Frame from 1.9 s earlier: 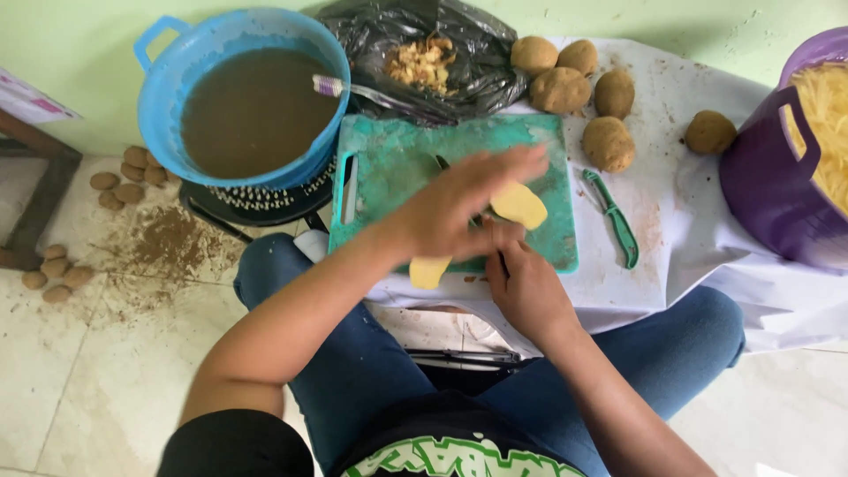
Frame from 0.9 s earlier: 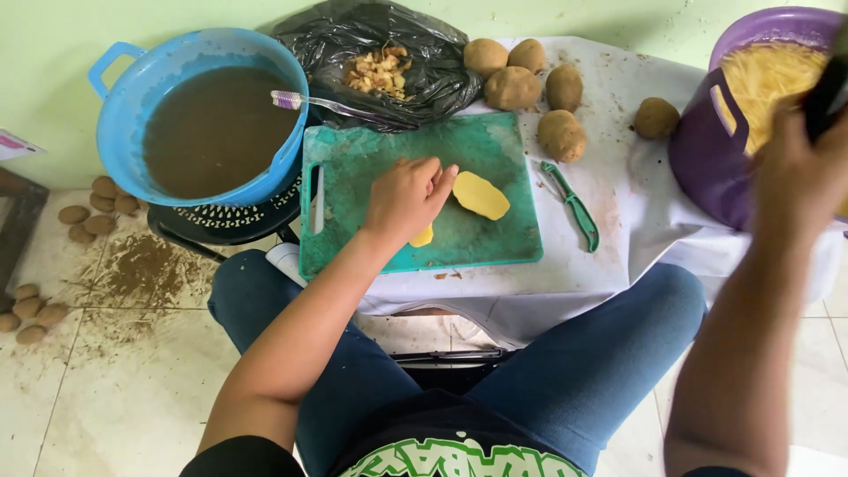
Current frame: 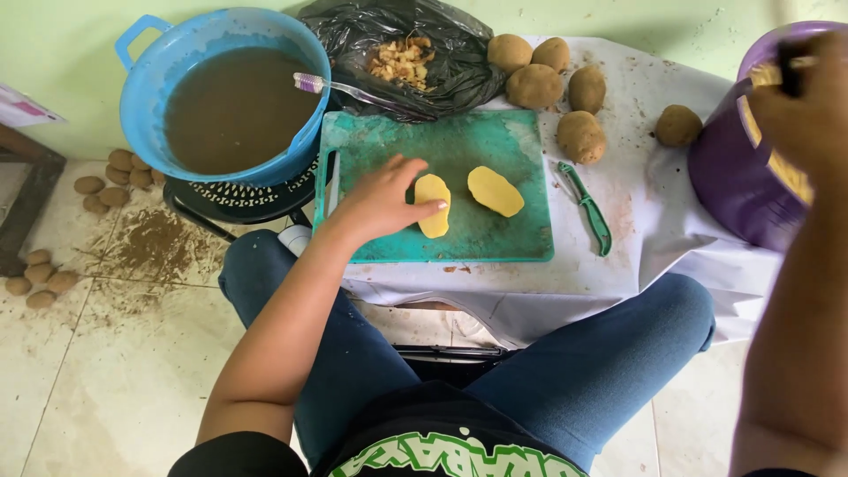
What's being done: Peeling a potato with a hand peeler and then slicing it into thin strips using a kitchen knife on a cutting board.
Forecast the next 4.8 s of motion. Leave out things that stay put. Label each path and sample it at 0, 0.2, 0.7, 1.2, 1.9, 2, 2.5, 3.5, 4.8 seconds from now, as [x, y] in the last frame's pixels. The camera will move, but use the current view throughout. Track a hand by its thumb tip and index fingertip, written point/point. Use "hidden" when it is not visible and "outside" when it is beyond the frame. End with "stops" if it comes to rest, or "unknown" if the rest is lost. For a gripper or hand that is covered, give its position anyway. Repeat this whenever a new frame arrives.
black-handled kitchen knife: [790, 56] [534, 120] [519, 131] [507, 92] [498, 220] [494, 221] [487, 213] [505, 217] [481, 214]
peeled yellow potato half: [432, 205] [437, 210] [413, 186] [471, 194] [463, 207] stops
peeled yellow potato half: [496, 191] [496, 191] [504, 168] [516, 136] [525, 134] stops
left hand: [443, 209]/[421, 173] [449, 223]/[431, 185] [422, 193]/[409, 166] [463, 210]/[481, 186] [475, 234]/[471, 211] [478, 232]/[470, 207] stops
right hand: [727, 102]/[752, 58] [542, 170]/[555, 146] [498, 166]/[513, 151] [517, 135]/[535, 119] [512, 252]/[512, 218] [506, 253]/[504, 216] [497, 253]/[488, 215] [516, 260]/[510, 223] [495, 259]/[486, 220]

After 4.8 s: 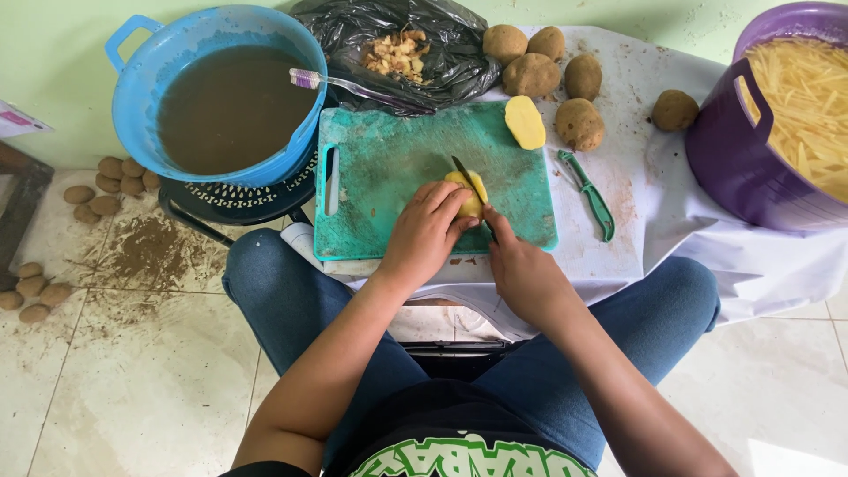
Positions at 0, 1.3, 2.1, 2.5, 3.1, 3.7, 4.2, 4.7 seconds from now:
black-handled kitchen knife: [481, 204] [486, 211] [495, 238] [486, 212] [487, 212] [477, 201] [471, 200] [497, 242]
left hand: [477, 220]/[471, 194] [473, 219]/[466, 194] [474, 221]/[465, 195] [470, 219]/[464, 196] [471, 218]/[465, 196] [470, 218]/[462, 201] [474, 221]/[463, 205] [471, 222]/[463, 212]
right hand: [497, 248]/[486, 210] [507, 263]/[496, 225] [513, 288]/[504, 249] [504, 259]/[497, 225] [506, 260]/[498, 223] [494, 250]/[486, 212] [490, 248]/[479, 208] [514, 296]/[511, 256]

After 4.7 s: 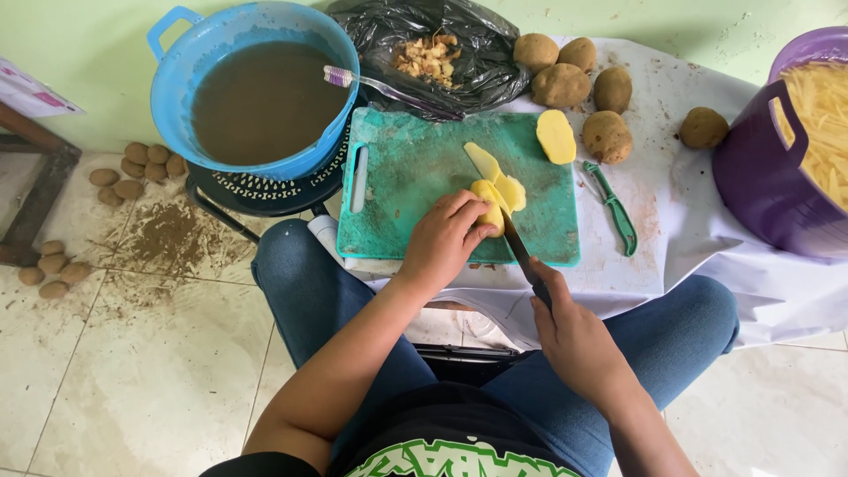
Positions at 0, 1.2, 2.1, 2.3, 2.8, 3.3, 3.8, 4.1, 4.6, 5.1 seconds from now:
black-handled kitchen knife: [518, 249] [495, 207] [526, 253] [515, 237] [512, 230] [511, 231] [500, 219] [495, 212] [508, 229] [505, 226]
right hand: [533, 304]/[532, 264] [509, 258]/[500, 218] [542, 300]/[539, 261] [527, 285]/[527, 246] [526, 279]/[522, 240] [526, 281]/[521, 240] [517, 277]/[510, 235] [512, 273]/[503, 229] [522, 280]/[518, 239] [520, 278]/[516, 239]

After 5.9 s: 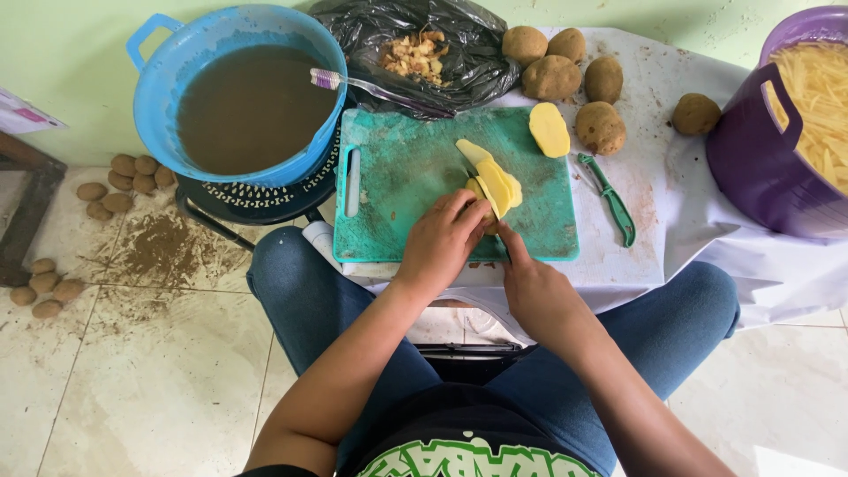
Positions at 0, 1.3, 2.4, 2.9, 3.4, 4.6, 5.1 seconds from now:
black-handled kitchen knife: [494, 216] [496, 221] [514, 245] [498, 231] [491, 223] [496, 232] [486, 219]
right hand: [515, 273]/[501, 229] [516, 282]/[506, 239] [527, 296]/[523, 253] [514, 287]/[506, 245] [508, 274]/[495, 234] [515, 284]/[504, 245] [499, 270]/[485, 227]

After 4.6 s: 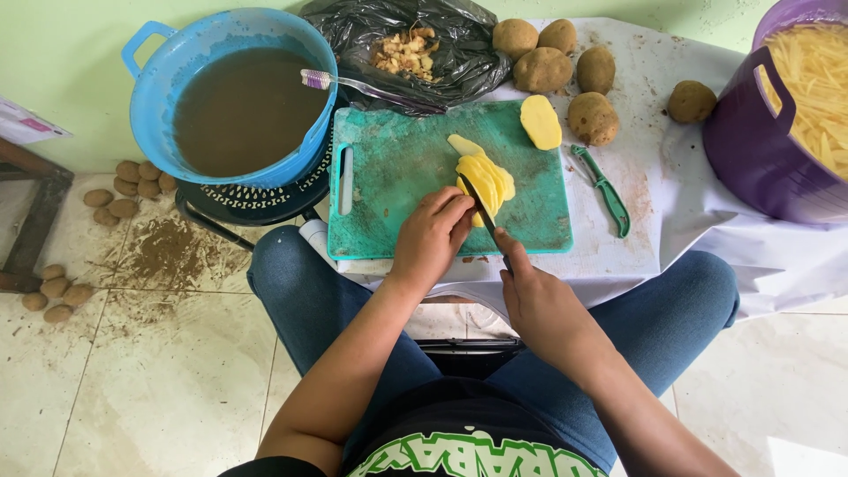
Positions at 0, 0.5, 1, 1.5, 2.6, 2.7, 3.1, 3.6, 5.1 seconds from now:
black-handled kitchen knife: [488, 224] [478, 211] [505, 250] [539, 227] [501, 218] [499, 217] [489, 207] [516, 247] [502, 238]
left hand: [472, 211]/[473, 209] [472, 208]/[473, 210] [467, 211]/[468, 214] [466, 210]/[471, 205] [478, 193]/[475, 191] [475, 194]/[474, 191] [479, 194]/[475, 196] [477, 193]/[474, 195] [472, 198]/[469, 195]
right hand: [507, 276]/[496, 237] [492, 261]/[477, 219] [521, 294]/[514, 255] [550, 274]/[549, 235] [517, 264]/[508, 228] [517, 266]/[506, 229] [504, 255]/[493, 219] [535, 297]/[528, 254] [523, 289]/[510, 251]

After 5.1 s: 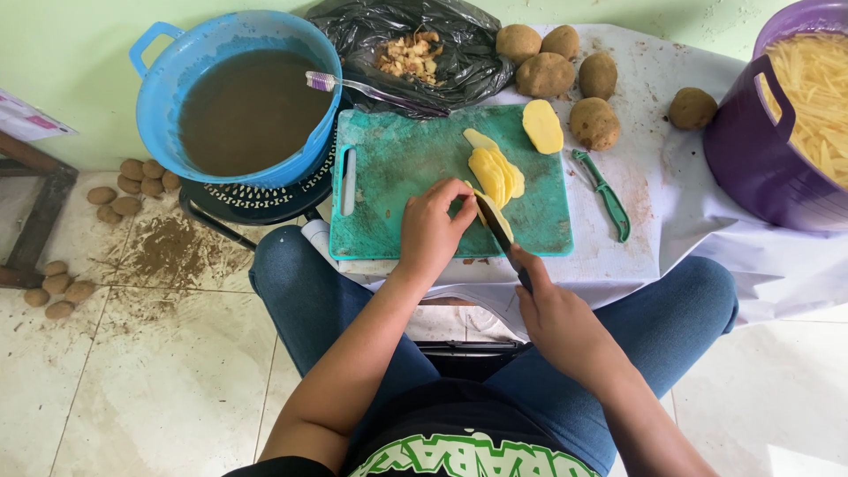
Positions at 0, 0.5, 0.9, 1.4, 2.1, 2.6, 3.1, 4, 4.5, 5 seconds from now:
black-handled kitchen knife: [502, 240] [535, 227] [513, 212] [512, 205] [523, 225] [557, 255] [526, 251] [533, 208] [541, 224] [564, 207]
peeled yellow potato half: [493, 179] [492, 179] [493, 176] [494, 174] [499, 174] [496, 173] [493, 175] [505, 155] stops
thin pale potato slice: hidden hidden hidden hidden hidden hidden hidden hidden [462, 130] [471, 192]
left hand: [473, 200]/[470, 197] [470, 206]/[469, 198] [477, 185]/[470, 175] [470, 186]/[465, 153] [516, 205]/[487, 144] [501, 174]/[482, 132] [461, 156]/[449, 119] [469, 164]/[467, 156] [454, 134]/[450, 134] [469, 197]/[463, 192]
right hand: [522, 291]/[510, 253] [552, 273]/[548, 235] [527, 241]/[529, 220] [530, 251]/[530, 225] [529, 263]/[533, 230] [576, 301]/[573, 269] [562, 288]/[550, 262] [563, 230]/[553, 215] [576, 246]/[560, 230] [593, 223]/[576, 213]

